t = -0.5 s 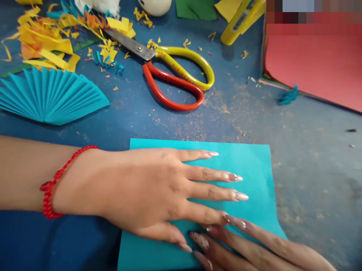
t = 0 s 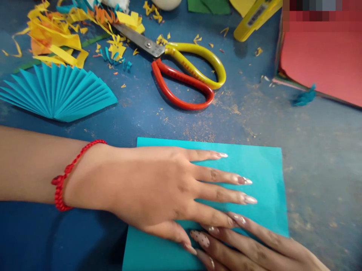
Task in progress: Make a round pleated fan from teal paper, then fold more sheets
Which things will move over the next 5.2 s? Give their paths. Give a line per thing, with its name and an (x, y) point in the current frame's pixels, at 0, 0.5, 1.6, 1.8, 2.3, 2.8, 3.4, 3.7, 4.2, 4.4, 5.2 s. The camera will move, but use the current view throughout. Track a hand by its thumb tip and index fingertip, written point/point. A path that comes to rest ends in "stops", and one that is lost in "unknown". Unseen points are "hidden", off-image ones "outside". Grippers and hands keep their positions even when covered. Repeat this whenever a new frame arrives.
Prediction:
left hand: (201, 241)/(236, 222) (199, 249)/(238, 230) (191, 248)/(240, 240) outside/(241, 253) outside/(234, 269) outside outside outside outside outside outside

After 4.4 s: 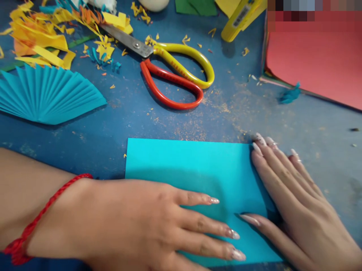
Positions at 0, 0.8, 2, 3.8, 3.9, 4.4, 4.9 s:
right hand: (240, 203)/(254, 152) (245, 202)/(258, 153) outside/(227, 206) outside/(182, 223) outside/(179, 225) outside/(163, 227) outside/(200, 197)

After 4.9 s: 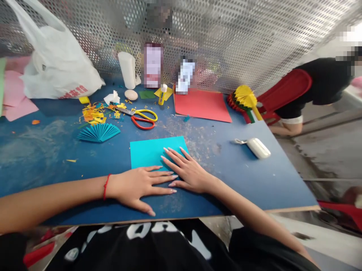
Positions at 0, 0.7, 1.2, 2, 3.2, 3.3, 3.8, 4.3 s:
teal paper sheet: (160, 157) (160, 157) (160, 157) (176, 127) (160, 160) stops
left hand: (155, 219)/(177, 193) (172, 224)/(187, 192) (173, 209)/(182, 186) (137, 168)/(132, 139) (154, 141)/(157, 143) stops
right hand: (170, 187)/(162, 158) (175, 179)/(168, 164) (177, 171)/(170, 164) (193, 124)/(195, 137) (175, 135)/(182, 132) (177, 133)/(183, 131) stops

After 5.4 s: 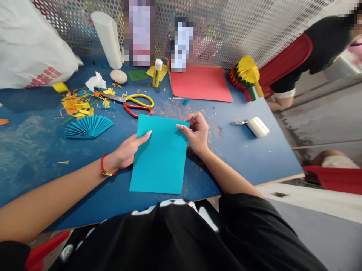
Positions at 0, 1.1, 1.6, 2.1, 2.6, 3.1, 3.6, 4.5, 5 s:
teal paper sheet: (160, 154) (165, 155) (164, 155) (161, 143) (165, 160) (161, 169) (163, 118) (150, 173) (150, 172)
left hand: (153, 132)/(159, 133) (160, 136)/(164, 136) (143, 122)/(160, 126) (146, 125)/(163, 135) (155, 136)/(162, 124) (134, 122)/(149, 120) unknown
right hand: (176, 125)/(186, 122) (178, 122)/(182, 129) (178, 122)/(183, 127) (185, 115)/(188, 121) (176, 124)/(176, 126) (165, 142)/(168, 139) (201, 129)/(196, 130) (182, 180)/(191, 187) (179, 168)/(191, 182)

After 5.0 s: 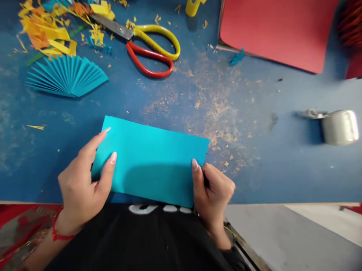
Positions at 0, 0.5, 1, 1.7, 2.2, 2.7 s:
teal paper sheet: (152, 164) (157, 156) (153, 191) (142, 163) (143, 149) (140, 149)
right hand: (193, 165)/(207, 190) (213, 173)/(209, 177) (220, 256)/(204, 257) (183, 164)/(199, 152) (179, 157)/(188, 136) (167, 154)/(184, 126)

